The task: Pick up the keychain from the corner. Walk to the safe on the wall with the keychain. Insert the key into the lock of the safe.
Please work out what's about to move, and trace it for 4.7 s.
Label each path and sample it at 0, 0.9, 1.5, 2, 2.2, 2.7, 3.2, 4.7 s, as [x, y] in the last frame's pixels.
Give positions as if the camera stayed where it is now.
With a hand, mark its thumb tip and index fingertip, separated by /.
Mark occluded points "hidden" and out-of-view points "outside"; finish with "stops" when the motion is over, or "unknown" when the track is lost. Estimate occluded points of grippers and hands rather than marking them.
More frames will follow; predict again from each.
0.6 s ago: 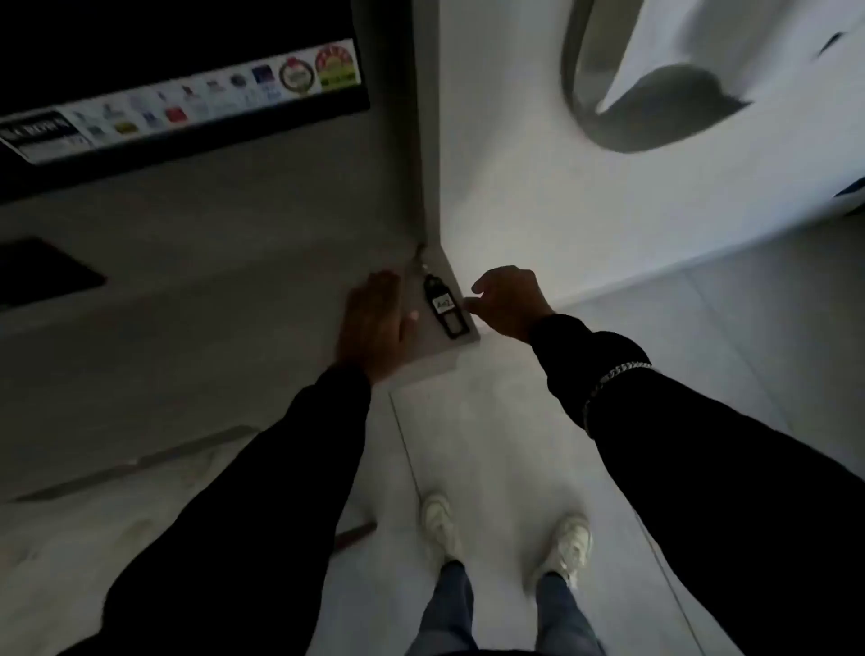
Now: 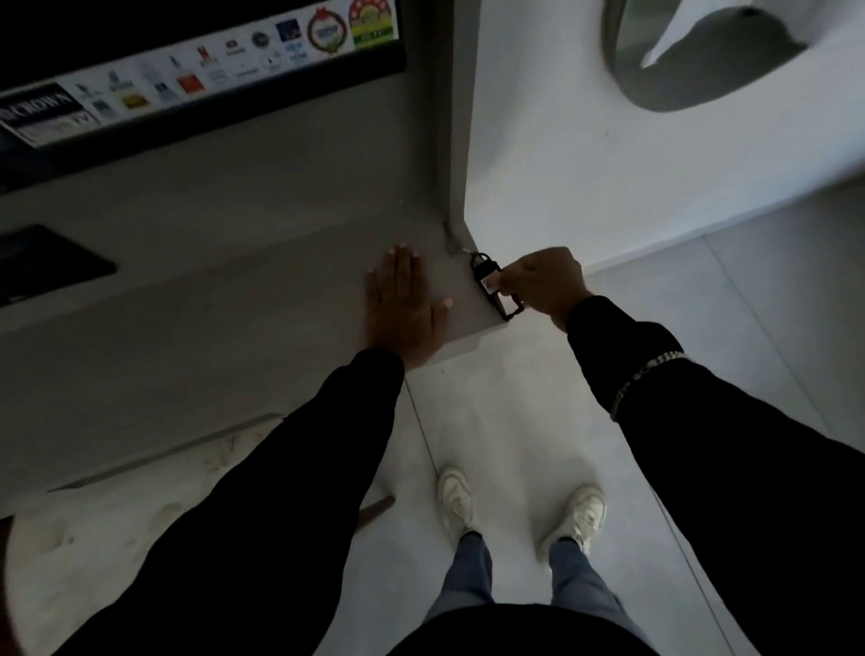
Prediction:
black keychain with white number label and keys: [495, 284] outside outside outside outside outside outside outside
left hand: [446, 301]/[415, 257] outside outside outside outside outside outside outside
right hand: [494, 278]/[502, 287] outside outside outside outside outside outside outside

